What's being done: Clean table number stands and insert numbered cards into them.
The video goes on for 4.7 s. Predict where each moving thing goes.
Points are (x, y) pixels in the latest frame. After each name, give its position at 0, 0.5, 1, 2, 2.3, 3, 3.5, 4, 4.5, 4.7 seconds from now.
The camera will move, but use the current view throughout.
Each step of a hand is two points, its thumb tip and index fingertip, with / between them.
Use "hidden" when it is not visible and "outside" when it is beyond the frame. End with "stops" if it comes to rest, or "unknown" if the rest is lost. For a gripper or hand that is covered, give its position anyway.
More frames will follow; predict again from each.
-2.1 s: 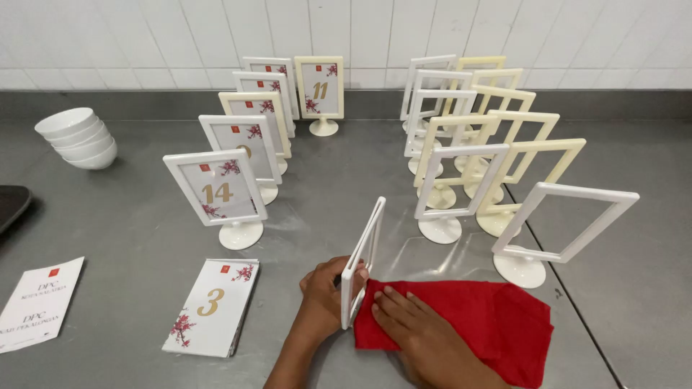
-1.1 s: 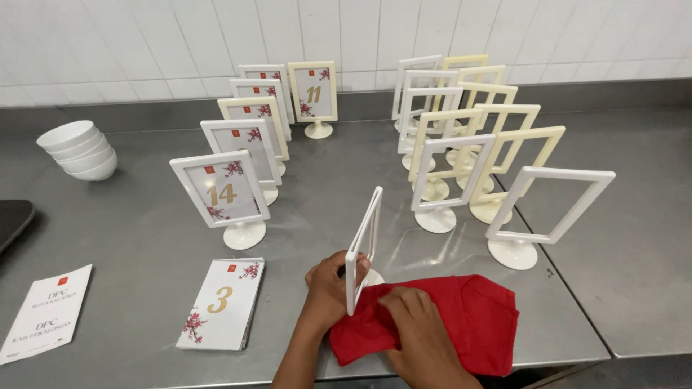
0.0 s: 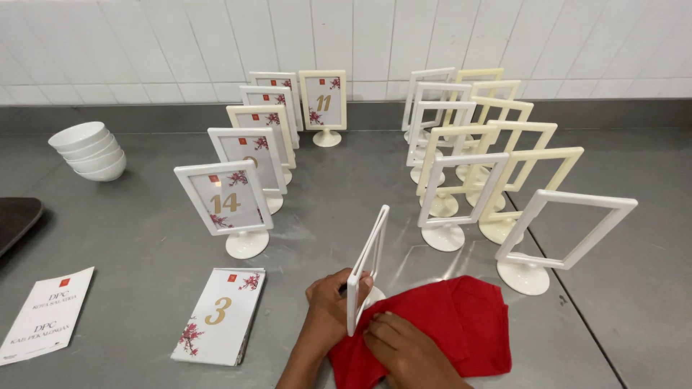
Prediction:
red cloth: (432, 327) (421, 340) (425, 332) (458, 330) (471, 322) (445, 310) (449, 327) (450, 308) (461, 340) (452, 310)
left hand: (367, 278)/(373, 282) (372, 277)/(374, 279) (371, 278)/(372, 278) (372, 279)/(371, 283) (371, 276)/(374, 281) (370, 293)/(375, 269) (366, 280)/(367, 279) stops
right hand: (378, 363)/(359, 334) (351, 377)/(336, 341) (368, 382)/(348, 337) (412, 361)/(386, 316) (443, 301)/(435, 304) (382, 311)/(372, 288) (425, 360)/(376, 315) (393, 312)/(382, 314) (409, 343)/(373, 311) (386, 305)/(381, 306)

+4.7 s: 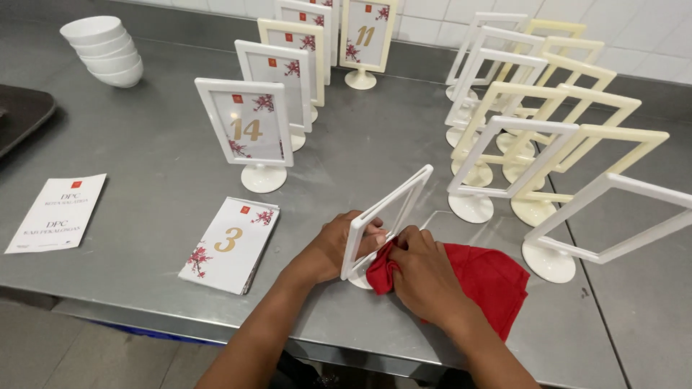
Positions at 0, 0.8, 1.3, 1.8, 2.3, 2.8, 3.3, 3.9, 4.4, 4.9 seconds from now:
white empty table number stand: (384, 228) (382, 223) (385, 222) (387, 224) (388, 224) (384, 225) (381, 226) (386, 222) (392, 218) (394, 214)
red cloth: (467, 283) (443, 319) (438, 312) (465, 313) (477, 307) (457, 310) (450, 292) (423, 311) (421, 283) (405, 303)
left hand: (386, 237)/(383, 238) (384, 236)/(375, 244) (384, 236)/(382, 236) (384, 238)/(387, 234) (383, 239)/(387, 236) (384, 235)/(383, 244) (386, 235)/(383, 248) (382, 234)/(390, 209) (374, 230)/(392, 214) (379, 237)/(390, 215)
right hand: (399, 266)/(392, 265) (371, 307)/(358, 271) (364, 296)/(357, 277) (398, 311)/(380, 266) (419, 289)/(401, 255) (383, 299)/(382, 258) (411, 251)/(404, 238) (411, 312)/(406, 305) (395, 287)/(397, 297) (373, 288)/(377, 305)

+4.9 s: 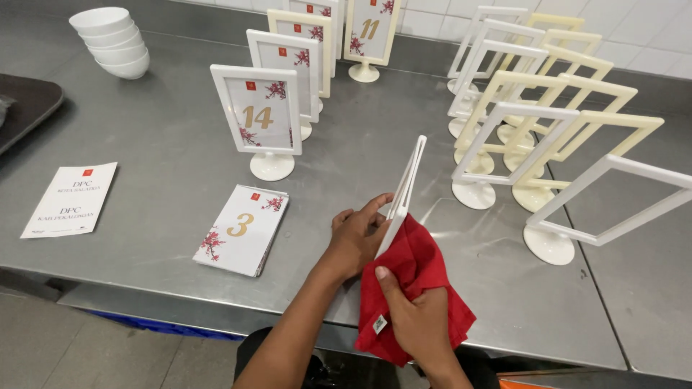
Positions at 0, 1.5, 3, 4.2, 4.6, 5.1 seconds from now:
white empty table number stand: (400, 200) (399, 204) (392, 223) (394, 223) (396, 223) (399, 225)
red cloth: (413, 281) (415, 287) (426, 156) (582, 279) (460, 262) (436, 267)
left hand: (386, 221)/(396, 200) (388, 224)/(392, 198) (381, 233)/(409, 223) (398, 225)/(400, 225) stops
right hand: (383, 267)/(387, 283) (380, 275)/(394, 262) (429, 156)/(425, 144) (576, 281)/(575, 304) (435, 219)/(419, 224) (432, 229)/(404, 222)

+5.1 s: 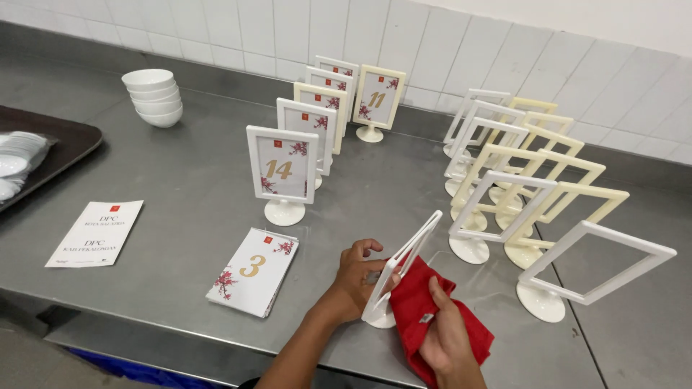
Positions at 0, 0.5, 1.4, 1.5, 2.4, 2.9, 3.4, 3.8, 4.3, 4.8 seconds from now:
red cloth: (432, 313) (437, 318) (423, 290) (421, 298) (430, 307) (421, 301) (428, 295) (435, 307) (438, 312) (429, 335)
left hand: (398, 275)/(402, 271) (400, 274)/(401, 279) (393, 280)/(399, 273) (397, 289)/(404, 281) (402, 288)/(404, 285) (403, 289)/(403, 276) (404, 288)/(406, 275) (405, 286)/(405, 274) (397, 278)/(402, 254) (385, 276)/(366, 262)
right hand: (429, 276)/(403, 269) (435, 279)/(407, 271) (417, 254)/(396, 255) (420, 264)/(397, 263) (428, 273)/(405, 267) (425, 263)/(396, 266) (427, 258)/(396, 258) (434, 271)/(406, 272) (435, 282)/(413, 276) (438, 310)/(414, 288)

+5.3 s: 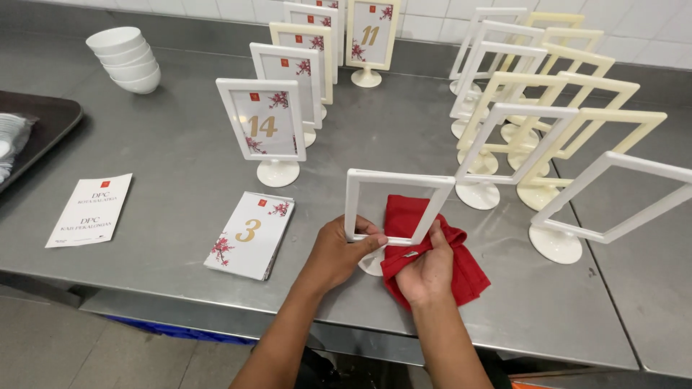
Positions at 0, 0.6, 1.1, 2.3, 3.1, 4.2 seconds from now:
white empty table number stand: (395, 216) (396, 213) (395, 211) (387, 204) (376, 204) (387, 215)
red cloth: (430, 246) (429, 243) (429, 244) (422, 289) (431, 249) (431, 265)
left hand: (387, 240)/(378, 234) (386, 234)/(377, 233) (385, 233)/(379, 236) (383, 231)/(390, 224) (361, 255)/(375, 225) (369, 232)/(343, 218)
right hand: (438, 221)/(415, 214) (435, 216)/(410, 208) (435, 217)/(412, 210) (413, 261)/(404, 248) (421, 212)/(397, 210) (440, 232)/(419, 220)

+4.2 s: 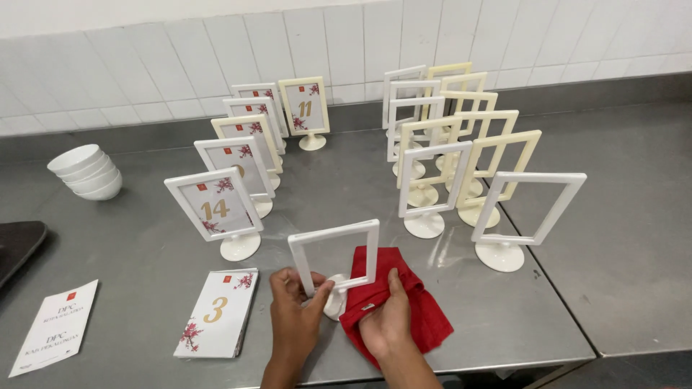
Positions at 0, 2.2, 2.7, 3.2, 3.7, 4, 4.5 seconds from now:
red cloth: (395, 303) hidden (537, 299) (478, 321) (478, 298) (476, 324) (482, 325)
clear plastic sheet: hidden (228, 306) (248, 369) (429, 324) stops
left hand: (329, 286)/(302, 277) (218, 315)/(191, 315) outside/(258, 344) (396, 302)/(435, 282) (419, 297)/(442, 281) (406, 287)/(435, 273) (405, 285)/(431, 274)

